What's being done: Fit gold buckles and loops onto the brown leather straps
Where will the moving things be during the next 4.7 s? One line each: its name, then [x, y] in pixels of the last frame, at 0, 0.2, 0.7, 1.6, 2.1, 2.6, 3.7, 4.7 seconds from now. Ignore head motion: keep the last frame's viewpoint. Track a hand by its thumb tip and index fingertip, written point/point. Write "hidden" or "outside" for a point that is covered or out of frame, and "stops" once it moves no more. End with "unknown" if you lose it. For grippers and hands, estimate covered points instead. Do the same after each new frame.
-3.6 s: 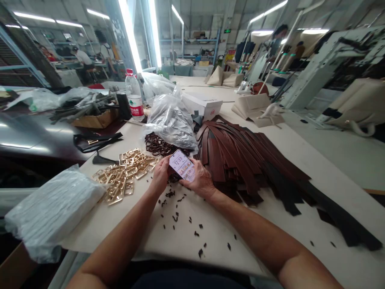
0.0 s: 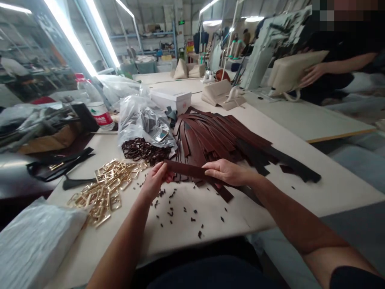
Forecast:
brown leather strap: [206, 174] [202, 174] [222, 177] [226, 185] [229, 184] [234, 186] stops
dark leather loop: hidden hidden hidden hidden hidden hidden [166, 169] [178, 175]
left hand: [167, 164]/[170, 167] [168, 165]/[168, 165] [176, 170]/[175, 170] [185, 180]/[187, 178] [167, 168]/[167, 168] outside [162, 162]/[162, 167] [177, 174]/[174, 168]
right hand: [204, 174]/[201, 177] [201, 173]/[198, 174] [181, 179]/[181, 168] [183, 181]/[186, 180] [188, 175]/[190, 176] [191, 174]/[192, 175] [193, 173]/[191, 174] [190, 176]/[191, 177]

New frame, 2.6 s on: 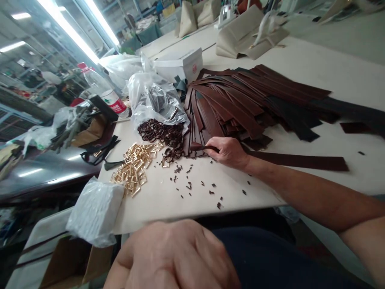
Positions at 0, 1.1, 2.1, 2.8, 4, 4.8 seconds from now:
gold buckle: hidden hidden hidden [164, 161] [167, 155] [177, 142]
dark leather loop: hidden [178, 146] [191, 151] [197, 153] [197, 151] hidden
left hand: outside/[186, 281] [173, 139]/[174, 144] [190, 150]/[187, 144] [200, 155]/[197, 155] [169, 160]/[170, 159] [173, 138]/[172, 140]
right hand: [206, 149]/[207, 150] [207, 147]/[205, 148] [205, 151]/[206, 151] [199, 159]/[200, 149] [202, 152]/[206, 154] [202, 154]/[203, 156]

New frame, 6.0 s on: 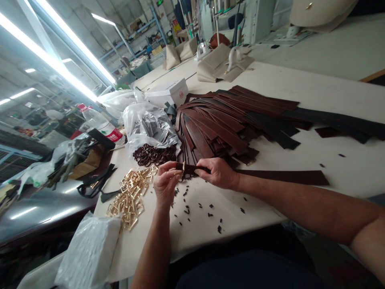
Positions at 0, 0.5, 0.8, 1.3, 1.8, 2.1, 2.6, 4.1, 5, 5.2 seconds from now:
brown leather strap: [244, 173] [244, 174] [250, 176] [248, 176] [247, 176] [248, 177] [251, 179] [248, 162] [182, 149] [183, 149]
gold buckle: [183, 169] [186, 169] [195, 168] [195, 169] [193, 170] [194, 171] [192, 171] [196, 186] [182, 169] [185, 170]
left hand: [179, 174]/[180, 173] [181, 172]/[182, 171] [193, 171]/[191, 171] [192, 169]/[187, 163] [187, 167]/[180, 166] [188, 169]/[181, 169] [189, 170]/[183, 169] [197, 188]/[197, 184] [188, 173]/[189, 172] [191, 172]/[193, 173]
right hand: [196, 171]/[198, 172] [196, 171]/[196, 172] [197, 170]/[196, 173] [197, 169]/[199, 174] [196, 170]/[195, 173] [194, 174]/[196, 176] [192, 170]/[197, 175] [203, 176]/[211, 174] [185, 176]/[189, 174] [187, 171]/[191, 173]

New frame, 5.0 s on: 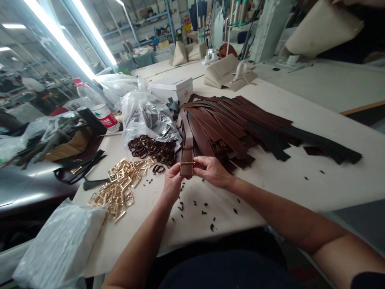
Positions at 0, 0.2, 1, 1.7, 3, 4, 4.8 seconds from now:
brown leather strap: [188, 144] [189, 145] [188, 141] [188, 147] [187, 154] [178, 151] [181, 149]
gold buckle: [188, 164] [191, 165] [193, 171] [195, 172] [196, 179] stops
dark leather loop: hidden hidden [161, 170] [169, 169] [188, 170] [187, 163] [190, 164]
left hand: [190, 169]/[190, 168] [194, 168]/[194, 171] [163, 171]/[162, 172] [171, 169]/[169, 170] [191, 172]/[189, 171] [191, 169]/[189, 167] [159, 169]/[158, 171]
right hand: [189, 171]/[191, 171] [192, 166]/[193, 170] [192, 163]/[196, 164] [190, 166]/[195, 168] [187, 175]/[193, 174] [189, 170]/[194, 170] [193, 168]/[197, 169]

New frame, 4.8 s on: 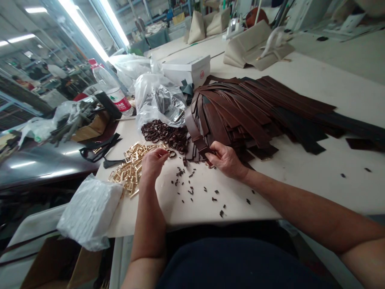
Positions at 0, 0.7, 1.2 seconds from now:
brown leather strap: [195, 133] [195, 134] [189, 140]
dark leather loop: [203, 150] [203, 151] [200, 158]
dark leather loop: [171, 153] [188, 159] [188, 154]
left hand: [171, 154]/[170, 155] [189, 161]/[186, 164] [186, 145]/[187, 148]

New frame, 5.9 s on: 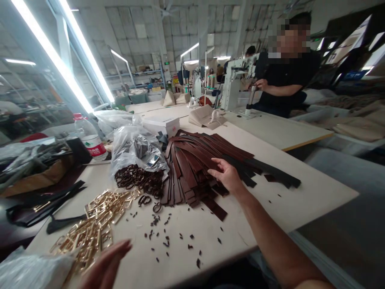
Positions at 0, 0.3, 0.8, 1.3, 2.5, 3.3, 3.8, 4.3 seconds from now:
brown leather strap: hidden [198, 191] [217, 224] [205, 219] [243, 224] [238, 226] [235, 228] [217, 199]
right hand: [208, 171]/[210, 161] [215, 212]/[211, 191] [255, 240]/[242, 222] [249, 252]/[247, 254] [222, 245]/[217, 230] [193, 232]/[194, 228] [194, 230]/[197, 230] [179, 200]/[181, 200]

